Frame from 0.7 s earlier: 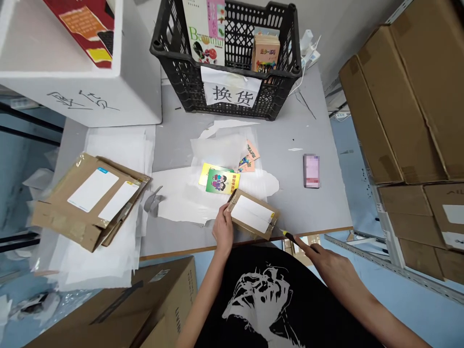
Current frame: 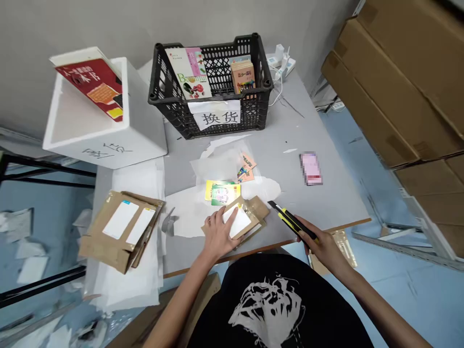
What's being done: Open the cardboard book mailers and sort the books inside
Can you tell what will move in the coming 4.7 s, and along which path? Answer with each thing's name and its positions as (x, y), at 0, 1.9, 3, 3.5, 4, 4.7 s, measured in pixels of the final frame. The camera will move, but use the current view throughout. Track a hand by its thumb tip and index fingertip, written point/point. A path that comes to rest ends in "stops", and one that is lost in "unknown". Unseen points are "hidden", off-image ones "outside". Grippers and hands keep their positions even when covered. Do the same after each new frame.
small cardboard mailer with white label: (239, 221) (237, 226) (236, 226) (236, 226) (238, 227) (242, 231)
black and yellow utility knife: (293, 221) (258, 214) (263, 219) (272, 227) (287, 205) (282, 205)
left hand: (241, 234)/(237, 208) (240, 240)/(232, 219) (239, 239)/(232, 218) (238, 239)/(232, 218) (235, 235)/(229, 219) (230, 235)/(228, 220)
right hand: (299, 231)/(293, 216) (270, 218)/(262, 212) (280, 226)/(266, 217) (287, 235)/(277, 224) (290, 215)/(291, 202) (254, 217)/(257, 205)

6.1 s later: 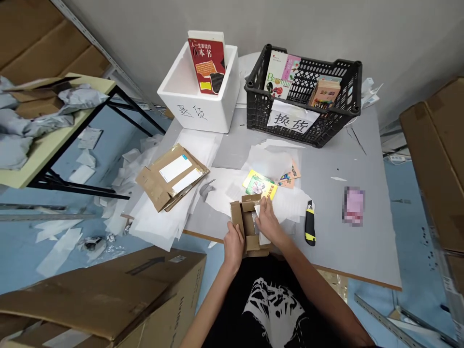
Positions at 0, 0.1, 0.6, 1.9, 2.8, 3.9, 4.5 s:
black and yellow utility knife: (310, 223) (310, 223) (310, 223) (308, 218) (293, 225) (319, 208) (309, 221)
left hand: (237, 227)/(238, 228) (237, 228)/(239, 229) (242, 228)/(236, 213) (236, 212)/(244, 202) (244, 221)/(252, 209) (241, 224)/(253, 213) (263, 227)/(273, 216)
right hand: (256, 218)/(262, 197) (259, 217)/(261, 197) (259, 219)/(265, 196) (305, 217)/(310, 212) (295, 229)/(284, 224) (323, 216)/(316, 204) (275, 234)/(279, 215)

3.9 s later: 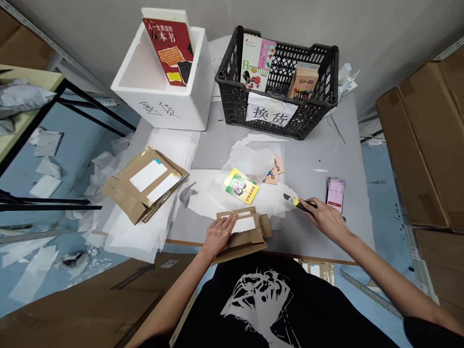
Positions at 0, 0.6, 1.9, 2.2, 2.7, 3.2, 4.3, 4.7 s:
small cardboard mailer with white label: (242, 233) (240, 235) (238, 240) (234, 224) (236, 210) stops
black and yellow utility knife: (303, 204) (295, 217) (295, 217) (294, 216) (292, 214) (291, 213) (272, 215) (272, 218)
left hand: (227, 227)/(238, 215) (248, 228)/(258, 216) (229, 227)/(222, 203) (227, 247)/(223, 239) (246, 223)/(242, 220) (253, 220)/(246, 214) (251, 220)/(246, 218) (252, 221)/(247, 221)
right hand: (307, 211)/(300, 200) (261, 233)/(265, 213) (243, 214)/(233, 212) (227, 197)/(224, 198) (267, 190)/(261, 179) (289, 212)/(286, 204) (274, 216)/(270, 215) (274, 218)/(270, 218)

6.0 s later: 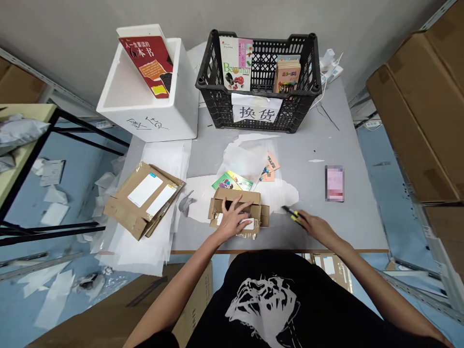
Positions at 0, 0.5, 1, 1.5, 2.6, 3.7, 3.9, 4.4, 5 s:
small cardboard mailer with white label: (236, 212) (236, 213) (237, 213) (238, 222) (202, 217) (189, 226) (154, 226) (110, 215) (130, 209)
stack of flattened cardboard mailers: (145, 199) (145, 199) (145, 199) (145, 199) (145, 199) (145, 199) (145, 199) (148, 204) (151, 209)
left hand: (251, 221)/(247, 223) (252, 222)/(247, 223) (253, 230)/(250, 231) (231, 228)/(224, 219) (170, 250)/(169, 222) (170, 246)/(163, 244) (137, 247)/(130, 245) (84, 241)/(89, 237) (112, 224)/(134, 217)
right hand: (296, 218)/(292, 213) (275, 206)/(277, 194) unknown

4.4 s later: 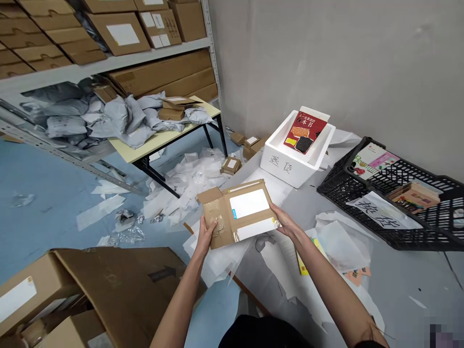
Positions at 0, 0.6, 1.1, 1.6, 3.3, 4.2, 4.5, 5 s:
small cardboard mailer with white label: (239, 213) (240, 212) (238, 214) (238, 208) (241, 211) (257, 224) (277, 217) (282, 223)
stack of flattened cardboard mailers: (239, 211) (239, 217) (239, 218) (239, 215) (243, 214) (255, 226) (269, 216) (273, 221)
left hand: (216, 219)/(211, 213) (227, 216)/(235, 218) (221, 213)/(218, 211) (219, 211)/(216, 209) (224, 215)/(220, 209) (231, 221)/(230, 213) (240, 225)/(244, 221) (249, 247)/(247, 248)
right hand: (269, 203)/(262, 203) (258, 208)/(261, 200) (256, 217)/(262, 206) (258, 208)/(264, 199) (260, 204)/(264, 197) (289, 224)/(286, 222) (313, 236)/(308, 233) (308, 251)/(300, 245)

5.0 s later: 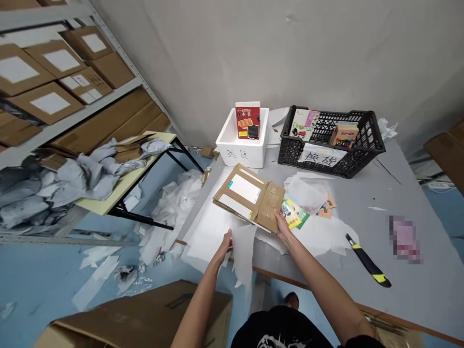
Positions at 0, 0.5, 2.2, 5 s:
small cardboard mailer with white label: (249, 197) (264, 190) outside outside
stack of flattened cardboard mailers: (248, 201) (262, 192) outside outside
stack of white wrapping sheets: (220, 230) hidden hidden (454, 221)
right hand: (274, 207)/(271, 207) (287, 201)/(285, 202) outside outside

